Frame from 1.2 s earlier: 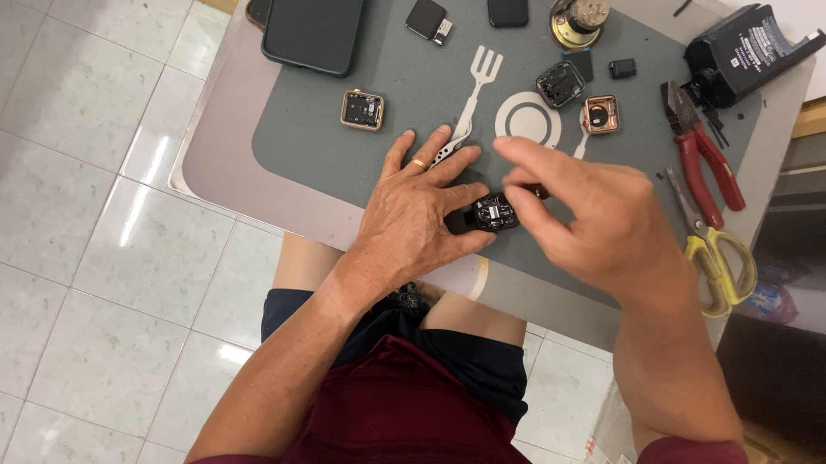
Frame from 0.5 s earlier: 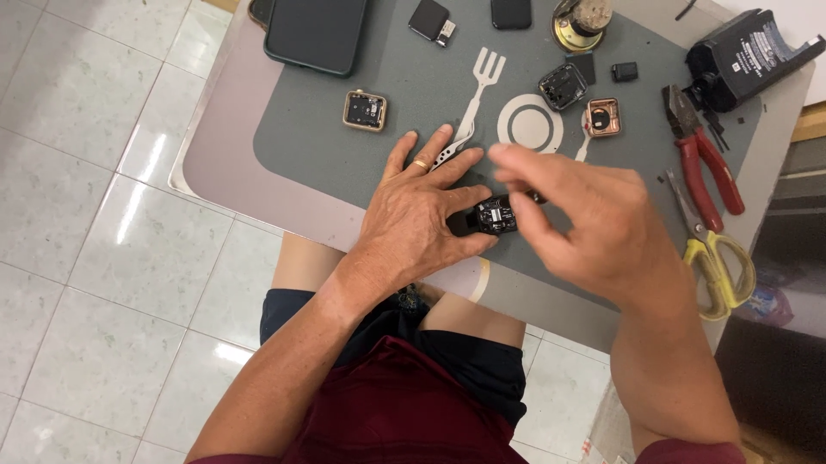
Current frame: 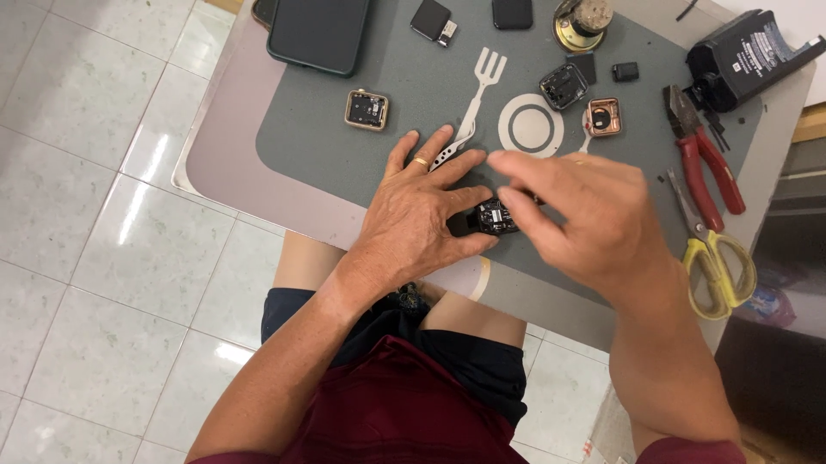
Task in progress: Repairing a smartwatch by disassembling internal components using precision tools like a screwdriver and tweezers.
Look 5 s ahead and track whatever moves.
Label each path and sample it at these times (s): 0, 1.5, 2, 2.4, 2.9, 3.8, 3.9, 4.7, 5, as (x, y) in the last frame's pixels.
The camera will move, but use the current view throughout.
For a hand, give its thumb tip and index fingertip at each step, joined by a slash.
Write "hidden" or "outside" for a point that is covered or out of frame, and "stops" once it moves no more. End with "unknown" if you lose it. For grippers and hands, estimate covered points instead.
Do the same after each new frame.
right hand: (508, 177)/(499, 161) (516, 192)/(485, 166) (520, 176)/(499, 158) (519, 188)/(491, 162) (506, 178)/(503, 157) (523, 196)/(486, 169) (509, 187)/(494, 165) (518, 190)/(496, 163) (520, 186)/(501, 165)

